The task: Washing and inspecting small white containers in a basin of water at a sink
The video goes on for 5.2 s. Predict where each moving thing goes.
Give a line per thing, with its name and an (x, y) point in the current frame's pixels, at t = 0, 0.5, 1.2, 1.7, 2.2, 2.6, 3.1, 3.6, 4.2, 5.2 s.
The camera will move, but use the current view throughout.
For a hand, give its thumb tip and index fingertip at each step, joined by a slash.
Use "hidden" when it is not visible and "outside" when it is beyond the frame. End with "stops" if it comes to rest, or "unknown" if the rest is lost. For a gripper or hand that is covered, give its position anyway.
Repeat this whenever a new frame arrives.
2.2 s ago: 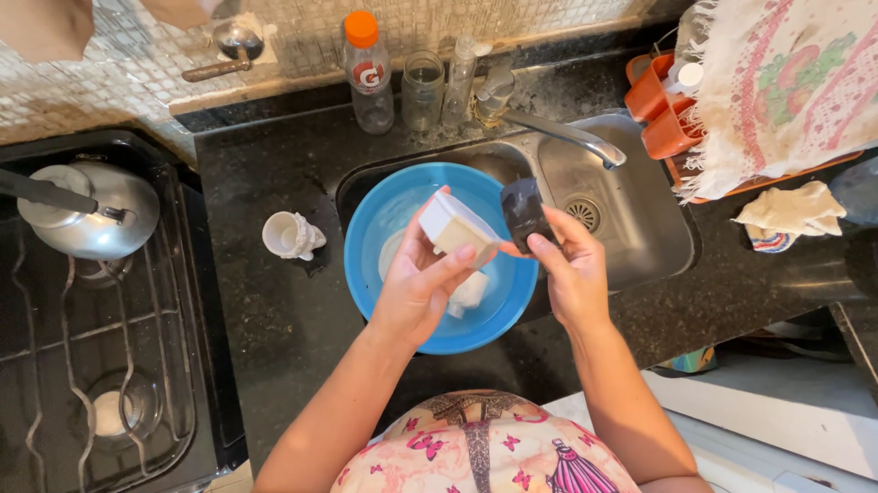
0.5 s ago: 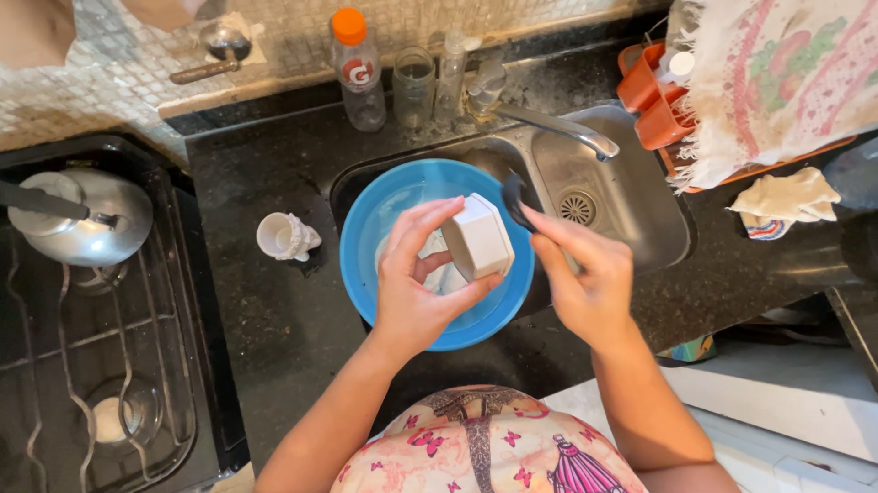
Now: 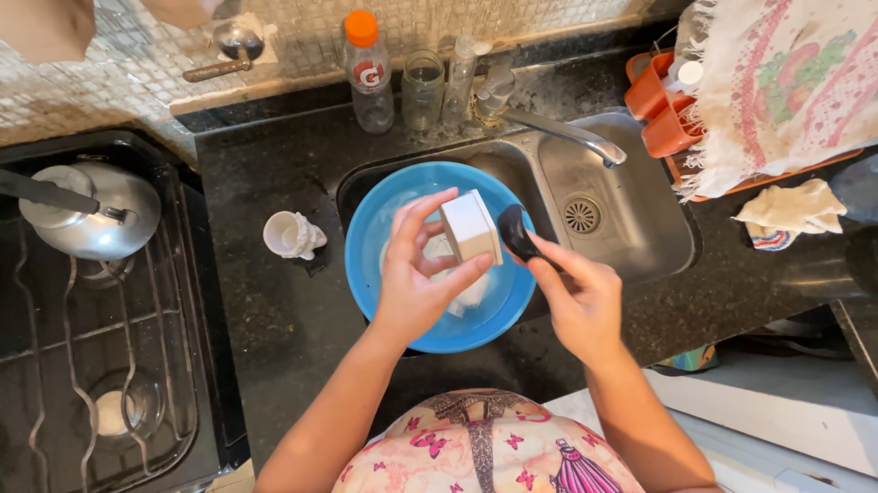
white hexagonal container: (471, 229) (470, 246) (481, 243) (475, 236) (472, 237) (470, 238) (468, 232) (470, 239) (489, 233) (481, 213)
black sandpaper piece: (517, 231) (503, 235) (512, 216) (510, 228) (509, 233) (503, 224) (506, 226) (513, 245) (564, 213) (548, 216)
left hand: (493, 262)/(454, 192) (491, 285)/(464, 207) (501, 284)/(472, 206) (499, 278)/(461, 201) (505, 283)/(460, 203) (494, 279)/(456, 200) (492, 279)/(457, 193) (494, 289)/(456, 197) (513, 277)/(473, 186) (498, 254)/(456, 170)
right hand: (533, 261)/(528, 241) (518, 261)/(513, 237) (526, 257)/(513, 238) (521, 273)/(505, 257) (526, 264)/(525, 241) (520, 266)/(510, 244) (531, 281)/(510, 261) (538, 307)/(516, 276) (574, 279)/(561, 242) (559, 282)/(550, 250)

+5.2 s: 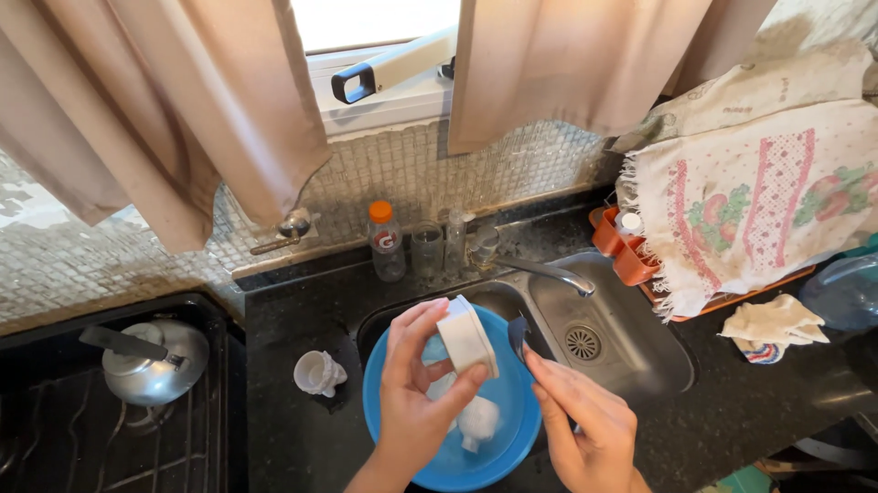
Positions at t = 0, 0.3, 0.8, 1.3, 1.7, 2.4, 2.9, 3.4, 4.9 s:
white hexagonal container: (468, 338) (472, 335) (468, 293) (494, 341) (490, 342) (476, 327) (466, 323) (465, 315) (458, 314)
black sandpaper piece: (519, 337) (505, 324) (509, 321) (513, 319) (516, 317) (514, 320) (493, 298) (503, 299) (484, 286)
left hand: (484, 370)/(447, 307) (488, 373)/(451, 299) (480, 328)/(443, 261) (503, 377)/(493, 311) (501, 400)/(475, 308) (492, 372)/(457, 294) (487, 362)/(446, 293) (484, 347)/(447, 286) (479, 351)/(444, 284)
right hand: (536, 391)/(524, 364) (521, 382)/(503, 355) (526, 356)/(508, 339) (555, 368)/(548, 337) (531, 378)/(520, 350) (542, 387)/(516, 361) (509, 362)/(490, 333) (517, 354)/(498, 331) (506, 334)/(495, 306)

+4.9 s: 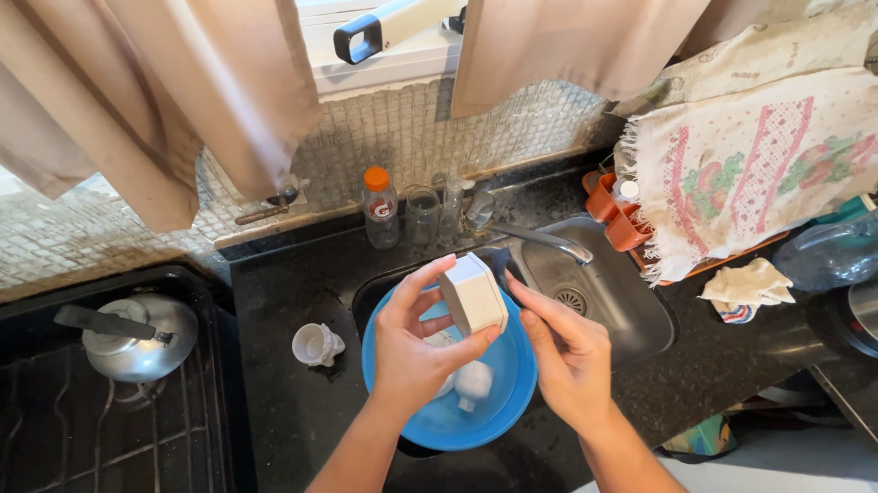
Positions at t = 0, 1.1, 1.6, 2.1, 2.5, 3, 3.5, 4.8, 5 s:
black sandpaper piece: (499, 266) (515, 283) (513, 274) (514, 294) (528, 307) (511, 298) (511, 273) (511, 287) (550, 316)
left hand: (496, 332)/(458, 263) (499, 331)/(456, 262) (500, 337)/(461, 266) (494, 332)/(455, 261) (492, 319)/(457, 267) (484, 336)/(460, 264) (498, 345)/(469, 269) (492, 336)/(457, 261) (450, 323)/(454, 258)
right hand: (522, 315)/(511, 287) (525, 344)/(511, 318) (525, 331)/(509, 309) (525, 355)/(509, 328) (542, 343)/(543, 309) (527, 333)/(518, 302) (529, 313)/(513, 282) (517, 349)/(505, 324) (564, 376)/(558, 349)

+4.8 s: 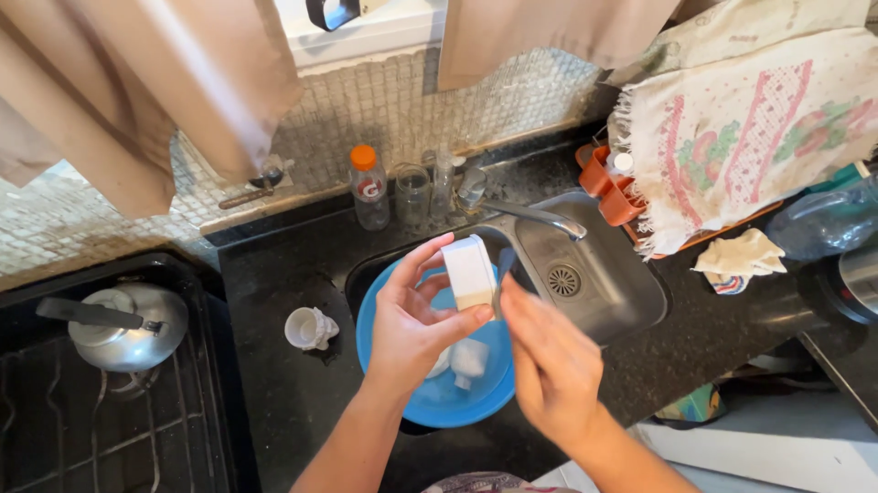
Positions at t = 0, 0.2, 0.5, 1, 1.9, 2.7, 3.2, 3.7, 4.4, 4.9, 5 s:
white hexagonal container: (471, 275) (455, 278) (460, 278) (468, 258) (470, 264) (431, 281) (402, 306) (403, 304) (429, 310) (443, 313) (447, 315)
black sandpaper piece: (506, 266) (548, 294) (584, 298) (576, 301) (568, 303) (558, 364) (427, 293) (457, 294) (574, 349) stops
left hand: (488, 316)/(452, 240) (445, 304)/(448, 238) (415, 293)/(466, 247) (421, 257)/(484, 240) (424, 259)/(490, 250) (422, 292)/(415, 269) (409, 311)/(387, 295) (412, 313)/(387, 293) (438, 319)/(414, 296) (448, 311)/(425, 302) (454, 312)/(429, 304)
right hand: (514, 328)/(501, 303) (561, 354)/(555, 327) (603, 338)/(617, 307) (598, 340)/(607, 309) (594, 343)/(603, 314) (551, 402)/(554, 384) (462, 322)/(472, 302) (452, 308)/(452, 299) (563, 319)/(561, 307) (464, 298)/(451, 305) (461, 286)/(444, 289)

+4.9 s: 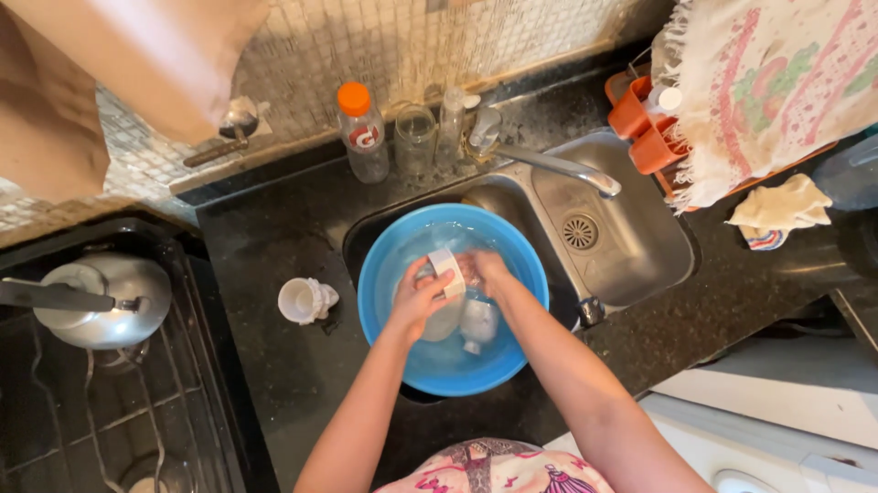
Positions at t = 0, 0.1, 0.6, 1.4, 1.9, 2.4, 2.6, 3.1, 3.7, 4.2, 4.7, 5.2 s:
white hexagonal container: (447, 273) (452, 273) (454, 271) (445, 272) (477, 262) (525, 254) (516, 255) (448, 251) (447, 244) (453, 259) (447, 274) (445, 275)
left hand: (453, 272)/(427, 259) (460, 272)/(432, 260) (443, 261)/(442, 267) (448, 264)/(448, 264) (486, 278)/(467, 232) (537, 307)/(495, 217) (525, 290)/(497, 219) (460, 286)/(433, 219) (463, 277)/(440, 224) (462, 302)/(427, 217) (441, 271)/(440, 239) (421, 265)/(460, 262)
right hand: (468, 250)/(454, 257) (465, 239)/(447, 242) (472, 305)/(468, 268) (449, 267)/(441, 240) (498, 288)/(493, 261) (558, 221)/(501, 231) (540, 218)/(495, 228) (475, 246)/(464, 258) (449, 246)/(455, 216) (469, 295)/(469, 288) (476, 274)/(473, 279) (488, 220)/(481, 249)

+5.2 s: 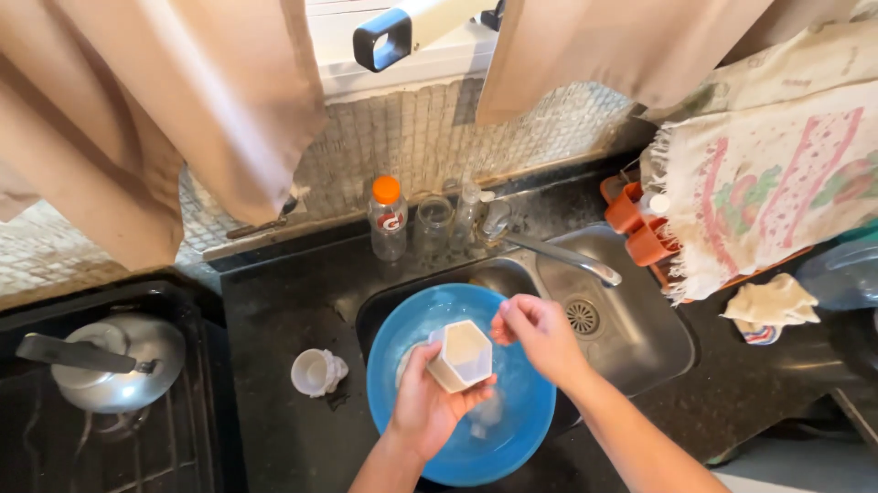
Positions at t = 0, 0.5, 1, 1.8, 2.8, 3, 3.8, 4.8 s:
white hexagonal container: (461, 355) (466, 356) (468, 331) (451, 329) (459, 333) (460, 333) (454, 337) (501, 368)
left hand: (439, 344)/(475, 343) (449, 343)/(489, 331) (462, 338)/(464, 302) (439, 325)/(454, 307) (451, 308)/(475, 311) (451, 309)/(461, 309) (435, 319)/(461, 319) (518, 385)/(491, 347)
right hand: (503, 304)/(496, 331) (475, 412)/(461, 358) (479, 373)/(479, 335) (519, 341)/(506, 330) (445, 341)/(435, 319) (465, 342)/(473, 306) (440, 353)/(433, 342) (529, 367)/(504, 378)

